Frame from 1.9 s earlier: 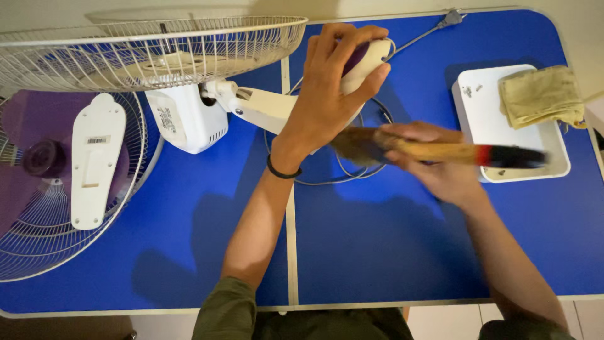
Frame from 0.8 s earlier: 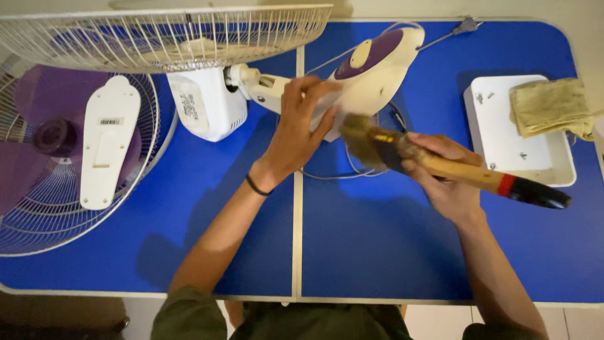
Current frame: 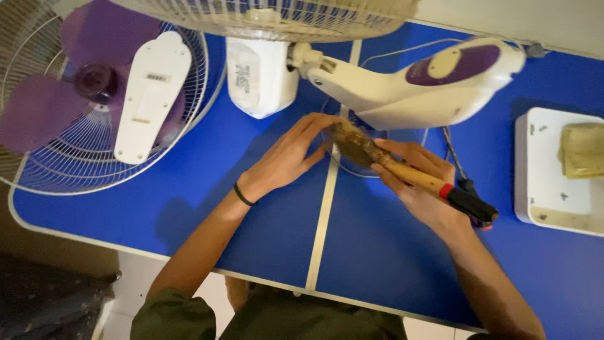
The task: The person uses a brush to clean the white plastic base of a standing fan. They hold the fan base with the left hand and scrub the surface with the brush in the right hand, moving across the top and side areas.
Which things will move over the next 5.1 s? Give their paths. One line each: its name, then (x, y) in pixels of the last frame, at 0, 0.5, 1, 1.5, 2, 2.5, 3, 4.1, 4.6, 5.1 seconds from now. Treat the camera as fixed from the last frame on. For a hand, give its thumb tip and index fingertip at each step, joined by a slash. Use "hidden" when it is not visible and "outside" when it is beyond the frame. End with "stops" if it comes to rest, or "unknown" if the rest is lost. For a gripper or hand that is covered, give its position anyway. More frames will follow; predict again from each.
wooden-handled paintbrush: (411, 176) (377, 177) (376, 176) (381, 174) (399, 187) (423, 172) (437, 151) (409, 154) (441, 144) (443, 146)
white plastic base plate with barcode: (151, 96) (151, 96) (255, 100) (257, 106) (269, 156) (309, 145) (324, 130) (327, 135) (329, 111) (331, 115)
left hand: (326, 148)/(338, 117) (300, 148)/(311, 123) (284, 127)/(269, 89) (280, 143)/(255, 97) (287, 199)/(256, 124) (320, 166)/(290, 112) (324, 147)/(296, 106) (315, 148)/(303, 108) (313, 123)/(300, 83) (314, 125)/(298, 85)
right hand: (377, 168)/(381, 141) (345, 172)/(345, 140) (343, 169)/(346, 140) (348, 171)/(351, 140) (359, 186)/(358, 155) (385, 164)/(389, 139) (396, 135)/(406, 105) (379, 140)/(382, 99) (399, 124)/(415, 80) (403, 121)/(420, 76)

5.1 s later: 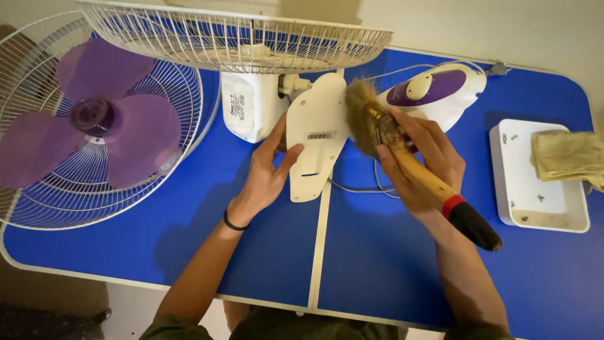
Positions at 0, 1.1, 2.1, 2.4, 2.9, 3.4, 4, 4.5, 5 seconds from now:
wooden-handled paintbrush: (415, 170) (382, 199) (379, 196) (385, 184) (384, 182) (384, 182) (376, 194) (403, 181) (398, 183)
left hand: (301, 146)/(287, 108) (304, 157)/(299, 119) (303, 156)/(298, 118) (304, 156)/(299, 118) (303, 155)/(298, 118) (302, 155)/(297, 117) (304, 157)/(298, 118) (303, 158)/(299, 120) (300, 152)/(294, 117)
right hand: (381, 147)/(395, 108) (356, 181)/(351, 149) (351, 176)/(347, 145) (355, 166)/(360, 131) (357, 162)/(360, 128) (358, 159)/(362, 125) (348, 175)/(345, 145) (368, 154)/(380, 119) (366, 155)/(375, 123)

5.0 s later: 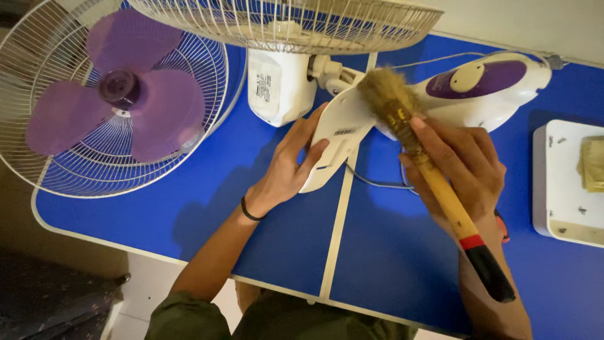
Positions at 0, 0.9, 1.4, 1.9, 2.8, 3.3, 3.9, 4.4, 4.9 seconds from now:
wooden-handled paintbrush: (436, 184) (407, 206) (402, 212) (418, 201) (456, 182) (437, 195) (449, 201) (415, 210) (429, 202)
white plastic base plate with barcode: (340, 134) (338, 129) (336, 123) (338, 122) (326, 113) (328, 114) (332, 118) stops
left hand: (326, 143)/(322, 104) (321, 141)/(317, 105) (318, 150)/(323, 111) (319, 142)/(316, 107) (303, 127)/(292, 90) (307, 128)/(293, 94) (311, 139)/(298, 100) (316, 139)/(308, 105) (316, 139)/(306, 97)
right hand: (400, 150)/(416, 116) (375, 186)/(374, 155) (371, 195)/(362, 163) (385, 183)/(383, 148) (407, 147)/(433, 107) (396, 161)/(420, 133) (405, 164)/(426, 138) (377, 175)/(390, 147) (392, 168)/(406, 141)

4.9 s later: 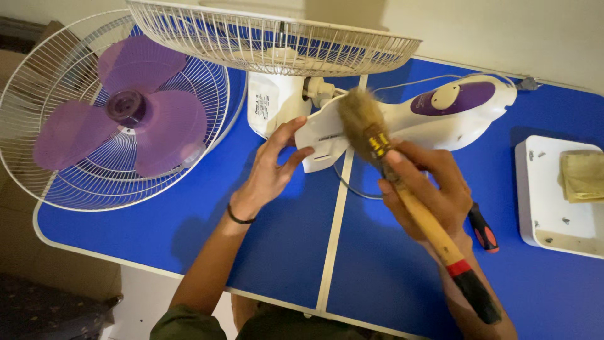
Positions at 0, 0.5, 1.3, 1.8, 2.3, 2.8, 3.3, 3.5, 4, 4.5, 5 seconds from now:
wooden-handled paintbrush: (415, 208) (419, 209) (425, 216) (422, 217) (437, 217) (448, 212) (452, 211) (425, 217) (431, 207) (419, 193) (426, 189)
white plastic base plate with barcode: (327, 133) (325, 133) (324, 134) (322, 134) (317, 135) (321, 136) (321, 136) (320, 134) (321, 133) (317, 125) (306, 122)
left hand: (312, 153)/(303, 114) (298, 151)/(309, 104) (331, 132)/(356, 96) (327, 126)/(344, 88) (328, 131)/(350, 93) (330, 123)/(349, 89) (331, 128)/(348, 88) (329, 125)/(347, 88) (326, 114)/(337, 80) (324, 108)/(317, 89) (306, 106)/(310, 72)
right hand: (382, 178)/(392, 152) (382, 178)/(386, 152) (382, 184)/(395, 159) (373, 181)/(378, 152) (380, 177)/(390, 146) (390, 175)/(401, 143) (398, 164)/(414, 133) (380, 183)/(383, 158) (385, 178)/(383, 147) (380, 169)/(379, 136) (381, 160)/(388, 127)

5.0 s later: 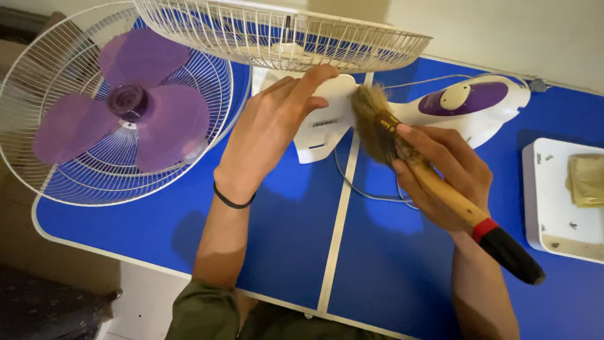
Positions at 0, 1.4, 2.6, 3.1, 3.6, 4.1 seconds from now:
wooden-handled paintbrush: (441, 189) (421, 187) (351, 204) (351, 199) (390, 183) (410, 180)
left hand: (322, 103)/(329, 69) (305, 105)/(326, 64) (292, 120)/(335, 66) stops
right hand: (395, 159)/(404, 127) (385, 156)/(390, 124) (332, 192)/(310, 166) (326, 179)/(314, 156) (360, 153)/(365, 121) (377, 142)/(393, 111)

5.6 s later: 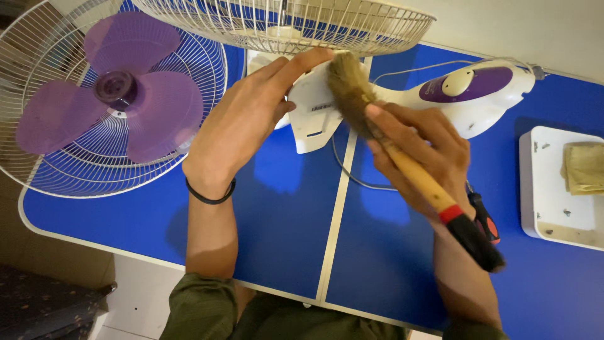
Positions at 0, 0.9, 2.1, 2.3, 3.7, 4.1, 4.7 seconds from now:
wooden-handled paintbrush: (411, 168) (425, 167) (425, 171) (412, 165) (362, 187) (370, 185) (357, 191)
right hand: (374, 145)/(376, 113) (385, 131)/(394, 95) (382, 139)/(383, 102) (381, 143)/(383, 108) (344, 169)/(342, 138) (351, 163)/(349, 140) (334, 171)/(328, 145)

